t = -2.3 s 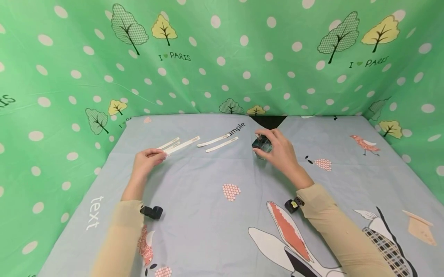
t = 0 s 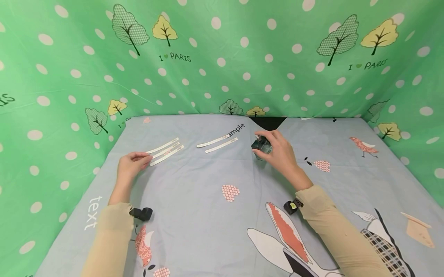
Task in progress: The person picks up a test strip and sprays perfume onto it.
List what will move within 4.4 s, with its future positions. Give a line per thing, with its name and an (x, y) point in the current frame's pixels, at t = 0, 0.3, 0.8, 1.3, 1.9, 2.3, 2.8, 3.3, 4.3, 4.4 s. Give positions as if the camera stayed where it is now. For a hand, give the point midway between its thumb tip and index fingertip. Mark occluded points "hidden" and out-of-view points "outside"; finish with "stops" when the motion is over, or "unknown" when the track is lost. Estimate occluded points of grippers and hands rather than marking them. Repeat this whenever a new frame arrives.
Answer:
left hand: (145, 157) (149, 154) (156, 150) (162, 149) (170, 149) (175, 148) (179, 147) (185, 144) (192, 143) (193, 144)

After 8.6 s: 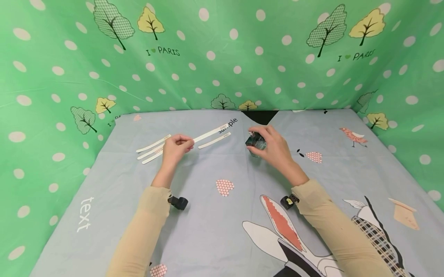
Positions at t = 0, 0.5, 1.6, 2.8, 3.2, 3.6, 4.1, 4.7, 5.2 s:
white paper test strip: (210, 134) (210, 135) (216, 136) (212, 136) (207, 136) (201, 138) (191, 140) (180, 144) (171, 148)
left hand: (189, 141) (189, 142) (194, 143) (190, 143) (185, 143) (179, 145) (171, 148) (158, 153) (151, 158)

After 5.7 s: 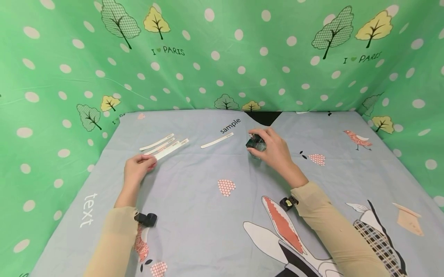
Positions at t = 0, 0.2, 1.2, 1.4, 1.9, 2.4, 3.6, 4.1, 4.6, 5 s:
white paper test strip: (171, 149) (170, 151) (167, 158) stops
left hand: (151, 160) (148, 162) (144, 159) (147, 155) (160, 147) (171, 143) (191, 141) (197, 142) (198, 145) (199, 146)

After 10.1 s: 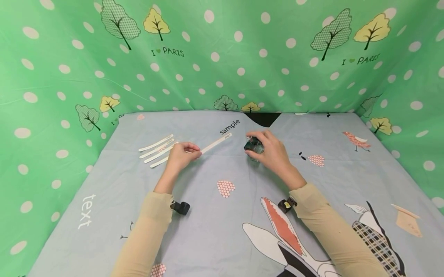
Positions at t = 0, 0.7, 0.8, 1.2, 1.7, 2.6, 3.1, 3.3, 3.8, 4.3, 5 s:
white paper test strip: (216, 143) (219, 143) (219, 143) (220, 143) (219, 143) (213, 143) (208, 142) (206, 142) (199, 141) (189, 146) (181, 157)
left hand: (196, 152) (199, 152) (199, 152) (201, 152) (199, 152) (193, 153) (188, 152) (186, 152) (180, 151) (170, 157) (162, 166)

